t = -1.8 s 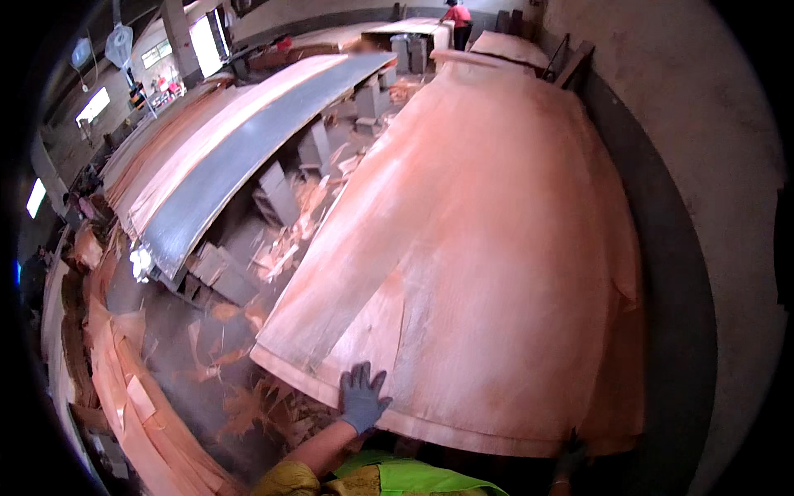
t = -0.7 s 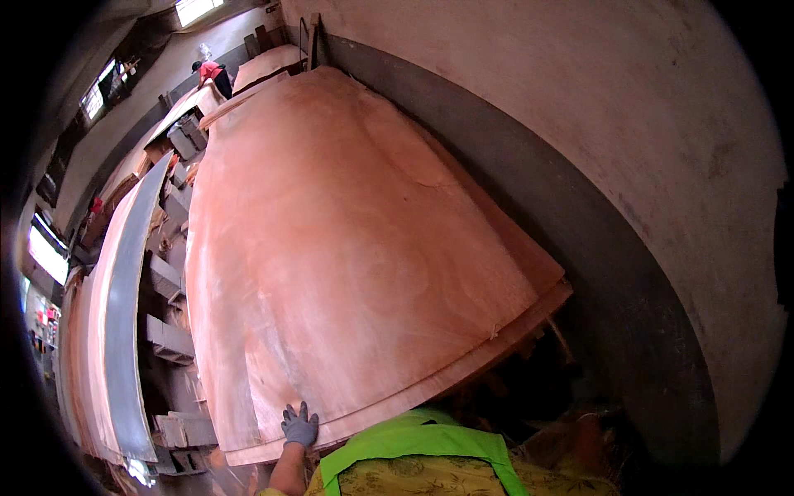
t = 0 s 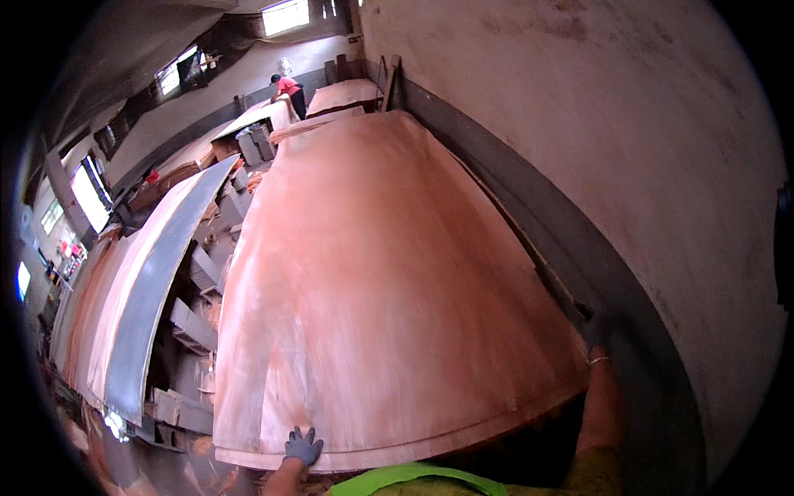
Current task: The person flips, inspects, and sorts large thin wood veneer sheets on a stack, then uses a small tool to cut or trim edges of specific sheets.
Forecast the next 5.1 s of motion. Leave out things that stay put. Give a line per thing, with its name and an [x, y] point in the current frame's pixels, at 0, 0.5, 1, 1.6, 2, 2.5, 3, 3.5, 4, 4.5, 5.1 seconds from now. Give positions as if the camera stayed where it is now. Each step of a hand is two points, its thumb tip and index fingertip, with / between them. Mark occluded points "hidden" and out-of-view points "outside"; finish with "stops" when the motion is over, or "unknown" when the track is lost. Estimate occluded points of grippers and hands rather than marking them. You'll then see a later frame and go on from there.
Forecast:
long bamboo stick: [515, 226] [430, 189] [321, 236] [239, 319] [218, 312] [98, 330] [112, 423] [105, 432] [100, 439] [77, 374] [74, 349]
large cracked veneer sheet: [139, 254] [139, 254] [139, 254] [139, 254] [139, 254] [139, 254] [139, 254] [139, 254] [139, 254] [139, 254] [87, 350]
small dark knife: hidden [482, 283] [402, 313] [325, 359] [276, 385] [139, 384] hidden hidden hidden [108, 394] [100, 397]
left hand: [322, 443]/[311, 429] [317, 448]/[306, 435] [322, 443]/[312, 429] outside outside [175, 495]/[172, 490] [115, 477]/[116, 474] [101, 458]/[103, 458] unknown
right hand: [589, 318]/[596, 314] [479, 290]/[488, 294] [397, 321]/[398, 316] [323, 397]/[326, 395] [271, 391]/[276, 391] [138, 391]/[141, 395] [113, 431]/[115, 434] [90, 436]/[92, 438] [87, 413]/[88, 414] [106, 393]/[111, 401] [99, 400]/[102, 401]

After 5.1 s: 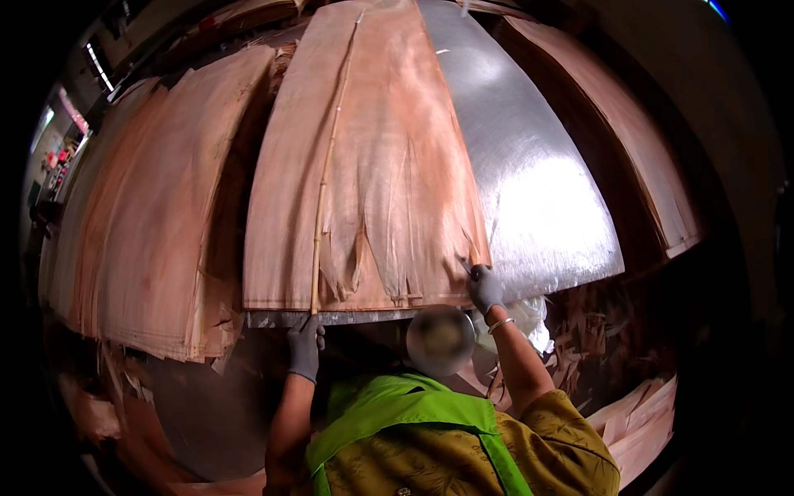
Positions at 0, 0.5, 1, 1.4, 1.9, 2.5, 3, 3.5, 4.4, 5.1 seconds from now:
long bamboo stick: [328, 167] [326, 168] [312, 171] [341, 313] [352, 322] [359, 329] [381, 272] [399, 248] [489, 247] [585, 244]
large cracked veneer sheet: [372, 167] [374, 175] [341, 156] [304, 153] [282, 154] [296, 190] [316, 197] [298, 200] [303, 161] [395, 141]
small dark knife: [466, 267] [488, 245] [300, 169] [244, 259] [272, 266] [357, 197] [358, 176] [359, 135] [445, 113] [561, 156]
left hand: [315, 316]/[319, 318] [311, 308]/[313, 311] [306, 294]/[303, 289] [334, 312]/[333, 315] [342, 318]/[346, 320] [333, 323]/[340, 333] [347, 319]/[357, 327] [275, 307]/[298, 306] [260, 288]/[266, 283] [292, 291]/[290, 285]
right hand: [470, 274]/[474, 273] [482, 257]/[484, 260] [300, 180]/[307, 180] [256, 263]/[262, 262] [280, 263]/[279, 249] [351, 201]/[352, 211] [345, 188]/[347, 192] [348, 153]/[357, 157] [434, 134]/[439, 141] [552, 165]/[556, 167]

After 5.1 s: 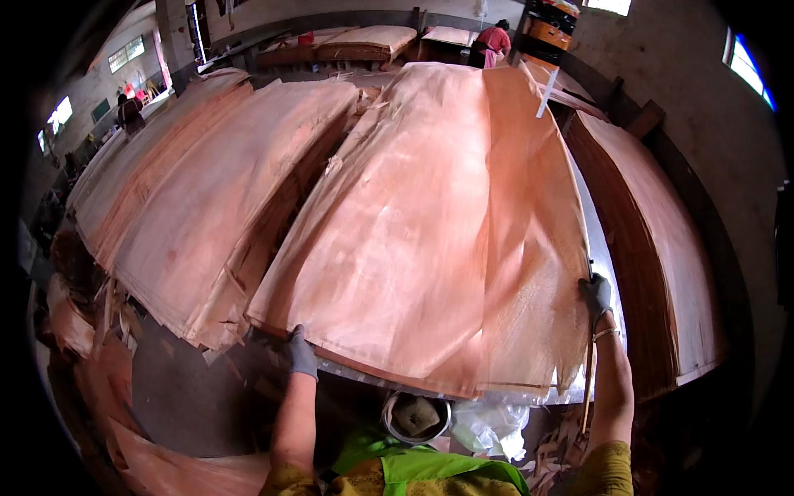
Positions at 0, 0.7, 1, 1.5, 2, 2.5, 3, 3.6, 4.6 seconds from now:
long bamboo stick: [589, 366] [556, 387] [556, 387] [559, 378] [570, 377] [586, 383] [611, 278] [615, 278] [617, 274]
large cracked veneer sheet: [434, 223] [441, 233] [456, 250] [481, 228] [542, 228] [565, 234] [553, 241] [515, 242] [536, 263]
small dark knife: [589, 273] [596, 269] [574, 380] [557, 384] [570, 393] [589, 388] [603, 398] [617, 396] [619, 369]
left hand: [296, 326]/[298, 320] [324, 321]/[319, 319] [346, 337]/[326, 325] [486, 369]/[474, 365] [621, 336]/[609, 329] [628, 356]/[619, 352] [554, 379]/[547, 374] [466, 331]/[459, 330] [442, 353]/[445, 355]
right hand: [578, 281]/[582, 284] [587, 280]/[603, 277] [569, 383]/[578, 384] [553, 390]/[557, 390] [563, 396]/[563, 396] [578, 391]/[578, 397] [590, 403]/[591, 405] [605, 402]/[606, 407] [613, 375]/[618, 373]

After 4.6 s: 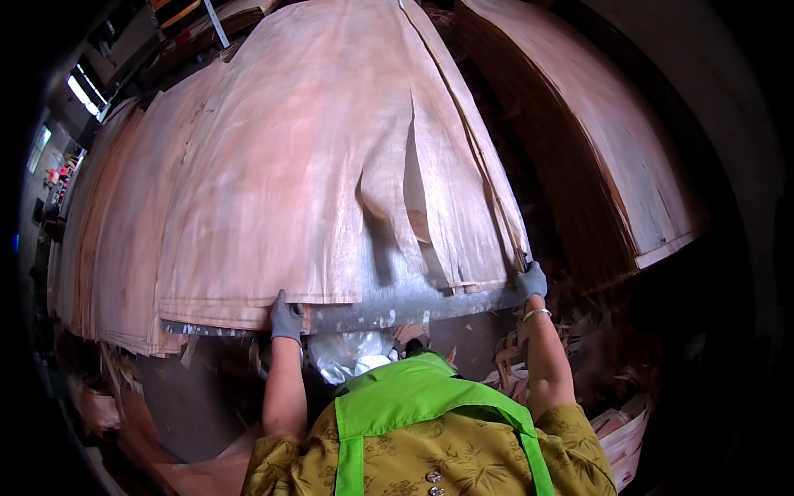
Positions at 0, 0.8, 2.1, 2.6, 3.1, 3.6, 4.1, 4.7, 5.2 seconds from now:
long bamboo stick: [478, 143] [481, 145] [482, 126] [473, 131] [514, 134] [608, 150] [633, 143] hidden hidden
large cracked veneer sheet: [341, 167] [350, 169] [341, 40] stops
small dark knife: [526, 262] [533, 258] [535, 258] [518, 263] [568, 269] [638, 210] [656, 204] [528, 62] [313, 35]
left hand: [283, 290]/[290, 291] [369, 274]/[378, 274] [371, 240]/[347, 227] [436, 213]/[407, 203] [426, 212]/[409, 207] [458, 213]/[431, 201] [482, 204]/[457, 198] [447, 203]/[436, 202] [436, 207]/[422, 207]
right hand: [518, 271]/[528, 267] [522, 268]/[525, 264] [525, 270]/[522, 271] [508, 276]/[507, 279] [557, 269]/[558, 271] [632, 215]/[629, 210] [653, 204]/[655, 200] [525, 64]/[526, 67] [319, 41]/[310, 43]

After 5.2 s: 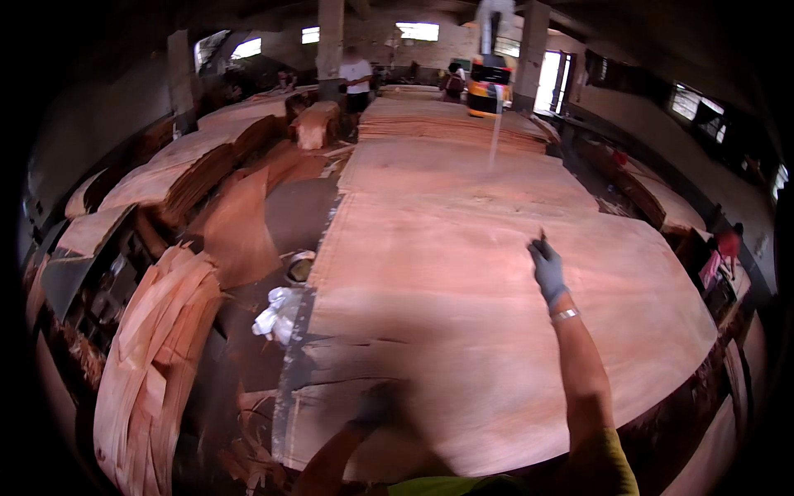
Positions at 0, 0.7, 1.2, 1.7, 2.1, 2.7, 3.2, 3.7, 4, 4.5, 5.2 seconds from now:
small dark knife: [542, 242] [511, 173] [507, 179] [506, 185] [519, 199] [526, 174] [541, 173] [534, 178] [544, 190] [531, 207] [537, 231]
white tape strip: [495, 139] [494, 135] [496, 150] [497, 148] [505, 137] [512, 150] [523, 150] [518, 143] [526, 149] [518, 154] [513, 222]
paper banknote: hidden hidden hidden hidden hidden hidden [352, 202] [434, 286] [452, 402] [439, 421] [419, 449]
left hand: [394, 402]/[396, 390] [438, 288]/[441, 268] [475, 167]/[469, 171] [497, 147]/[494, 153] [504, 146]/[505, 147] [482, 190]/[484, 188] [348, 200]/[347, 207] [425, 303]/[422, 304] [449, 371]/[443, 368] [476, 261]/[474, 251] [503, 226]/[505, 214]
right hand: [536, 249]/[536, 244] [503, 164]/[493, 162] [499, 165]/[495, 166] [498, 174]/[493, 175] [509, 190]/[504, 191] [519, 162]/[509, 161] [528, 156]/[521, 160] [527, 164]/[520, 165] [529, 175]/[525, 180] [517, 193]/[512, 201] [518, 237]/[518, 252]

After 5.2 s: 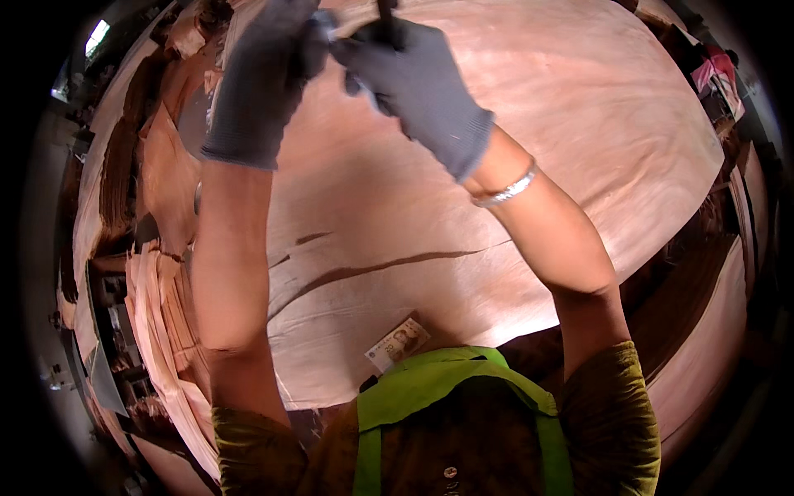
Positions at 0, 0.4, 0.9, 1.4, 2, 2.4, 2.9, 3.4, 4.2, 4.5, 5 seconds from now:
small dark knife: [387, 19] [531, 288] [547, 254] [560, 235] [492, 258] [485, 307] [408, 245] [446, 270] [491, 288] [414, 252] hidden
white tape strip: [325, 27] [509, 281] [526, 246] [547, 226] [522, 237] [504, 245] [479, 256] [479, 256] [479, 256] [479, 256] hidden
paper banknote: [397, 345] [397, 345] [397, 345] [397, 345] [397, 345] [397, 345] [397, 345] [397, 345] [401, 348] [387, 386] [341, 423]
left hand: [320, 42]/[319, 18] [433, 304]/[435, 277] [430, 308]/[432, 288] [413, 273]/[406, 269] [468, 270]/[477, 256] [474, 270]/[484, 258] [376, 295]/[376, 274] [332, 270]/[312, 246] [388, 354]/[383, 347] [380, 393]/[375, 391] [338, 430]/[337, 428]
right hand: [340, 54]/[361, 81] [515, 287]/[514, 291] [532, 253]/[529, 256] [547, 233]/[544, 236] [487, 255]/[485, 265] [475, 294]/[474, 305] [405, 262]/[411, 262] [444, 279]/[454, 276] [473, 287]/[481, 293] [410, 258]/[415, 260] [288, 339]/[290, 332]

